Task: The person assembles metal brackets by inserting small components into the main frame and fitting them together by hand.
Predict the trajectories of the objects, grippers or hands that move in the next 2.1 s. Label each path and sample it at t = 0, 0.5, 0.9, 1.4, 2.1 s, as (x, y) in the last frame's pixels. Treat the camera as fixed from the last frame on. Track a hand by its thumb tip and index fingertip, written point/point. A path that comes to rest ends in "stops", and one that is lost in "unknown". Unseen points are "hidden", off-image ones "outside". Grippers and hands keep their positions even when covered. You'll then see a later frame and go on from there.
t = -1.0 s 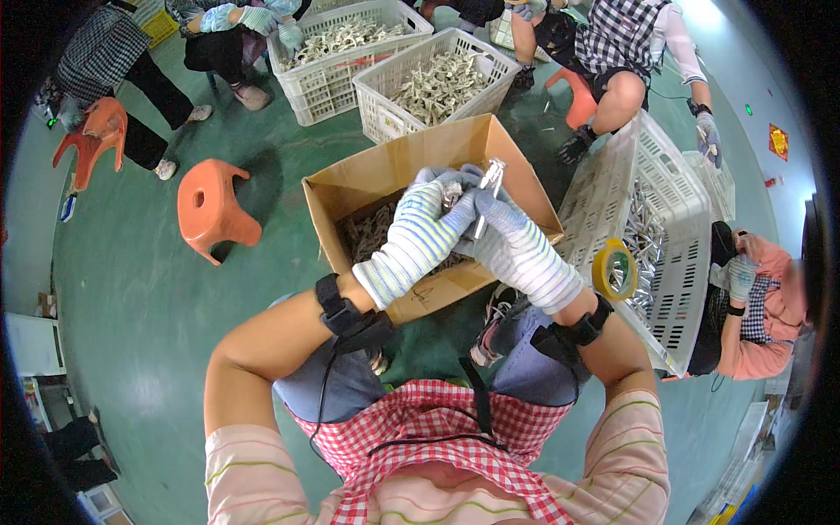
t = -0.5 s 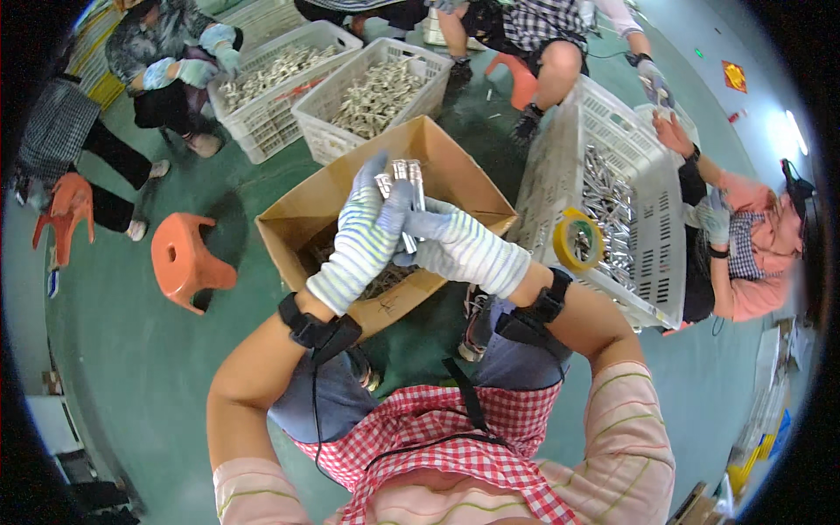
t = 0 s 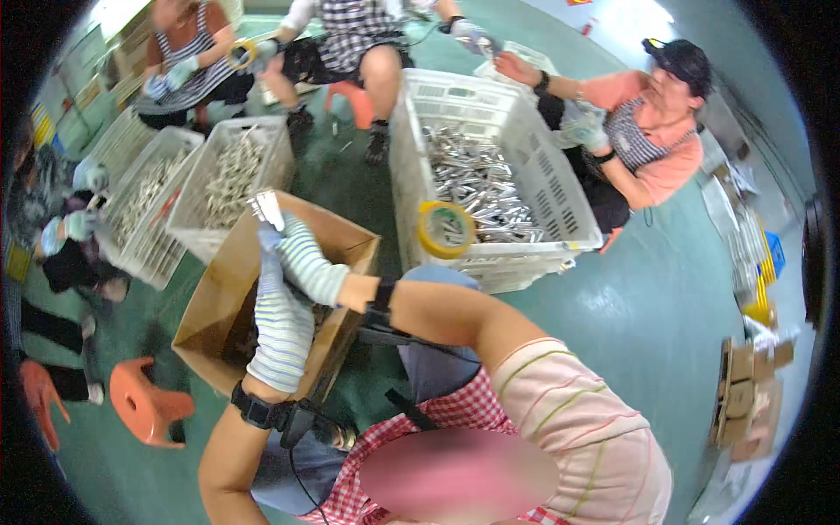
bunch of silver metal brackets: (270, 210) (291, 165) (310, 152) (292, 163) (361, 146)
silver metal bracket: (257, 211) (276, 165) (290, 158) (275, 167) (330, 142)
left hand: (265, 246)/(282, 227) (284, 210)/(297, 193) (295, 200)/(309, 186) (261, 226)/(293, 206) (304, 208)/(328, 204)
right hand: (268, 217)/(262, 212) (278, 173)/(280, 179) (294, 162)/(291, 164) (279, 171)/(277, 175) (337, 138)/(334, 154)

